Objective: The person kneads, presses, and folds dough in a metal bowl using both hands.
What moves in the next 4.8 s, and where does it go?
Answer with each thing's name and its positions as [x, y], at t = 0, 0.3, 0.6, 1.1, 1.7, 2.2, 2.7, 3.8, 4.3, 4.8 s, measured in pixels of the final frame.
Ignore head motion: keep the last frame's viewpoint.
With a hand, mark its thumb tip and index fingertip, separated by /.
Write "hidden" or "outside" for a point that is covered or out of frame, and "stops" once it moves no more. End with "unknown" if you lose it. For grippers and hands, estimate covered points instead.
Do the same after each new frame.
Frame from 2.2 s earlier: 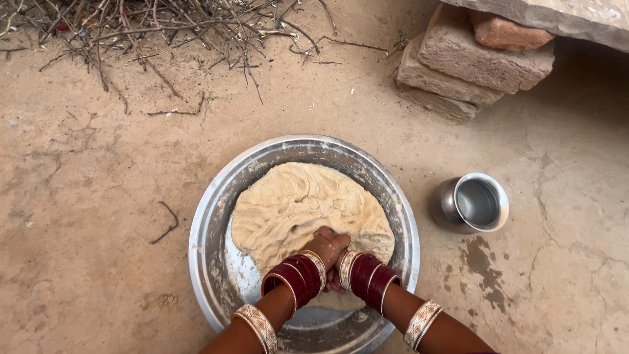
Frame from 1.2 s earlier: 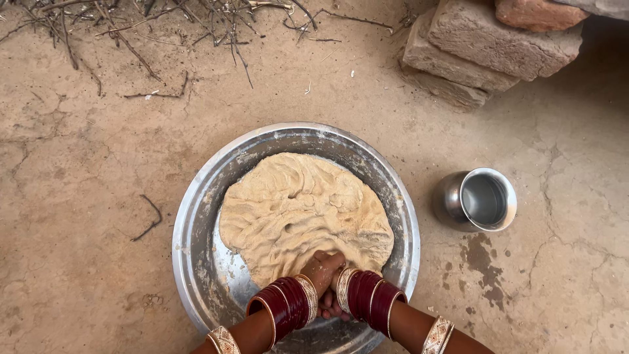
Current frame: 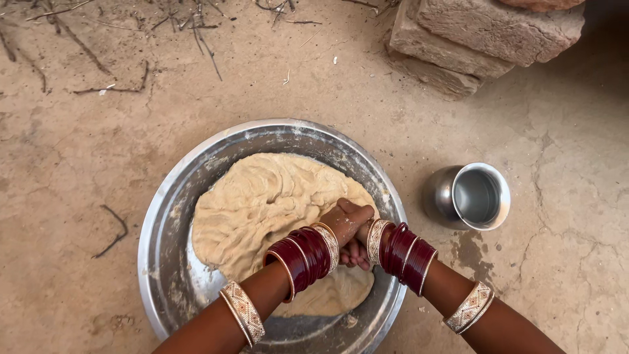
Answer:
wheat dough: [280, 228] [286, 232] [288, 233] [311, 232] [308, 226] [307, 222] [304, 235] [299, 241] stops
left hand: [371, 211]/[363, 243] [370, 194]/[366, 225] [367, 217]/[360, 225] [332, 228]/[323, 232] [315, 203]/[310, 218] [319, 235]/[311, 230] [289, 236]/[285, 270] [311, 221]/[303, 226] [292, 182]/[296, 212] [321, 252]/[311, 269]
right hand: [343, 215]/[345, 251] [342, 202]/[344, 238] [338, 206]/[338, 230] [295, 223]/[302, 253] [302, 214]/[307, 242] [307, 266]/[312, 265] [267, 244]/[281, 278] [282, 203]/[285, 231] [278, 195]/[285, 216] [280, 235]/[276, 260]

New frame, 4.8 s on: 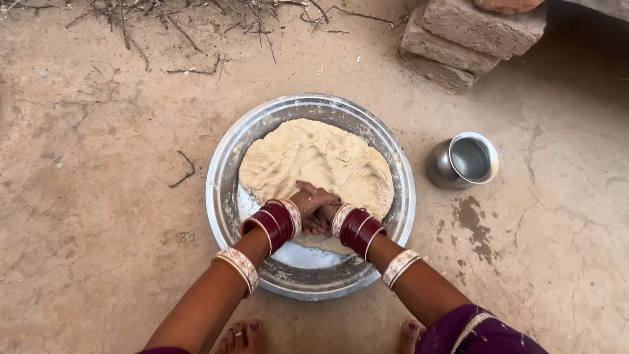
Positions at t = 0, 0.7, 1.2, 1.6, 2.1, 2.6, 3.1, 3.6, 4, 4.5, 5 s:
left hand: [334, 190]/[326, 207] [318, 177]/[316, 203] [324, 202]/[314, 213] [316, 210]/[311, 223] [309, 192]/[309, 213] [337, 195]/[333, 199] [341, 176]/[342, 197] [344, 184]/[341, 202] [336, 202]/[338, 228] [330, 196]/[336, 227] [331, 194]/[339, 220]
right hand: [304, 178]/[298, 199] [303, 181]/[301, 206] [295, 199]/[291, 192] [291, 206]/[290, 217] [291, 196]/[287, 228] [322, 180]/[316, 202] [323, 187]/[320, 213] [321, 183]/[321, 209] [318, 212]/[325, 240] [318, 214]/[327, 234] [318, 206]/[330, 234]

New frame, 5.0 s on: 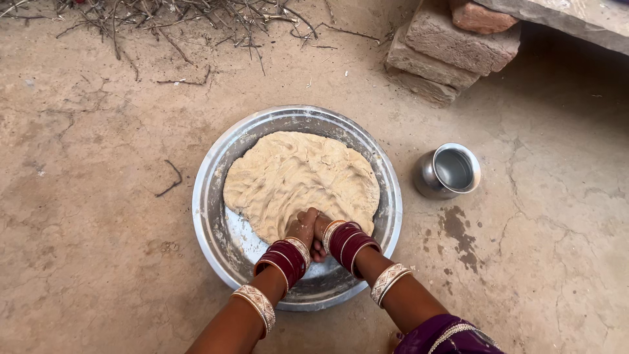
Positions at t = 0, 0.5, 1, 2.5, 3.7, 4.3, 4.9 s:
wheat dough: [302, 189] [305, 193] [301, 192] [298, 185] [300, 191] [290, 201] [301, 198]
left hand: [315, 209]/[323, 235] [337, 221]/[331, 251] [321, 222]/[317, 242] [315, 235]/[311, 242] [339, 240]/[336, 249] [349, 220]/[338, 228] [327, 255]/[319, 257]
right hand: [302, 221]/[314, 248] [312, 207]/[304, 247] [302, 223]/[303, 254] [293, 236]/[289, 236] [310, 220]/[307, 245] [321, 242]/[323, 253] [290, 230]/[295, 246]

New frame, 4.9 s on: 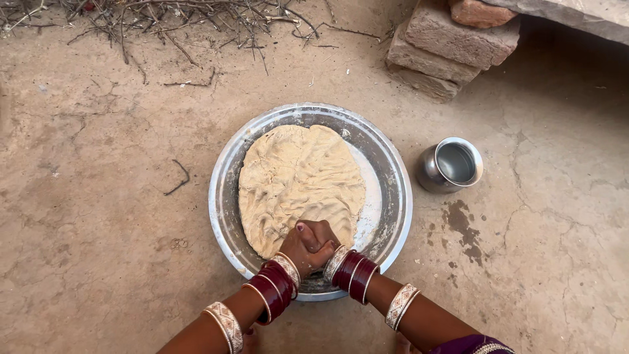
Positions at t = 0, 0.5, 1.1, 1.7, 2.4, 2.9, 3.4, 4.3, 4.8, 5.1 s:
wheat dough: [301, 191] [298, 191] [300, 192] [299, 182] [294, 187] [297, 195] [295, 204] [303, 189] [302, 194] [299, 187]
wide metal bowl: [311, 202] [311, 202] [311, 202] [311, 202] [311, 202] [298, 196] [296, 187] stops
left hand: [329, 248]/[321, 251] [297, 206]/[298, 228] [303, 205]/[300, 221] [325, 226]/[317, 241] [329, 221]/[325, 226] [341, 222]/[336, 233] [308, 207]/[308, 221] [297, 216]/[298, 227] [295, 192]/[295, 219] [295, 191]/[294, 216]
right hand: [291, 224]/[297, 240] [279, 226]/[284, 242] [284, 204]/[282, 228] [305, 237]/[303, 261] [304, 217]/[304, 228] [299, 211]/[300, 229] [284, 200]/[289, 224] [257, 217]/[266, 231] [269, 203]/[282, 229] [271, 187]/[277, 220]

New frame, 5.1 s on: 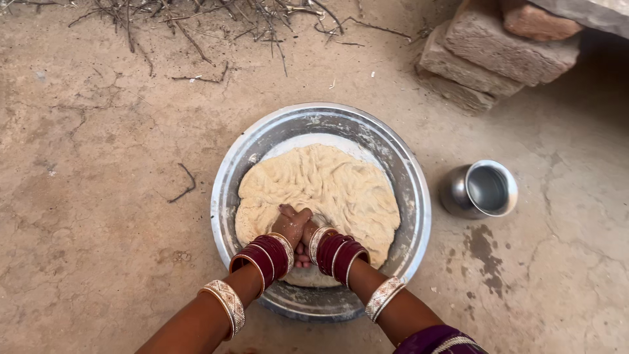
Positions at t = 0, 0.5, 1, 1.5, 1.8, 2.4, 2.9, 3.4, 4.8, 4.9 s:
wheat dough: [317, 211] [308, 218] [306, 221] [312, 212] [311, 212] [311, 220] [311, 216] [310, 209] [320, 215] [322, 214]
left hand: [313, 215]/[310, 241] [346, 222]/[330, 230] [342, 185]/[334, 203] [345, 198]/[336, 207] [334, 208]/[333, 219] [339, 204]/[337, 219] [348, 227]/[331, 231] [342, 236]/[344, 259] [266, 246]/[269, 183] [265, 239]/[268, 181]
right hand: [288, 210]/[291, 247] [321, 206]/[318, 221] [328, 201]/[325, 226] [326, 186]/[318, 201] [315, 205]/[316, 230] [323, 203]/[323, 239] [327, 208]/[324, 226] [319, 236]/[331, 273] [353, 223]/[353, 221] [350, 224]/[349, 220]

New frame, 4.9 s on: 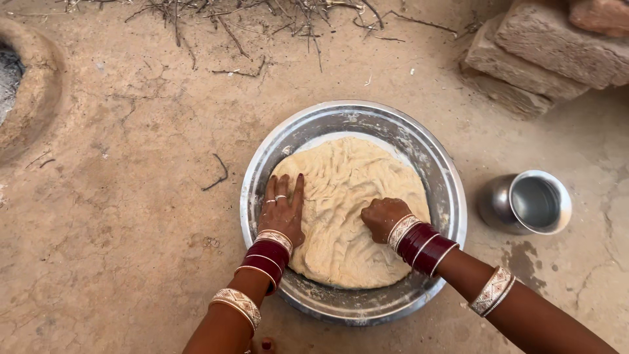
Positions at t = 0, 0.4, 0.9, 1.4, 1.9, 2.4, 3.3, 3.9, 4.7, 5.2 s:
wheat dough: [349, 211] [350, 223] [345, 205] [343, 211] [357, 228] [357, 236] [365, 243] [357, 246] [359, 241] [356, 236]
left hand: [291, 232]/[298, 175] [296, 199]/[300, 173] [327, 147]/[330, 142] [353, 189]/[349, 184] [387, 260]/[384, 246] [410, 331]/[408, 315] [394, 242]/[361, 274] [376, 265]/[356, 268] [377, 230]/[363, 234] [357, 279]/[358, 276]
right hand: [378, 224]/[377, 220] [369, 247]/[364, 237] [342, 218]/[344, 216] [338, 226]/[345, 221] [424, 266]/[426, 261] [349, 233]/[342, 195] [344, 222]/[334, 241] [344, 281]/[345, 290] [346, 223]/[343, 241] [331, 271]/[332, 288]

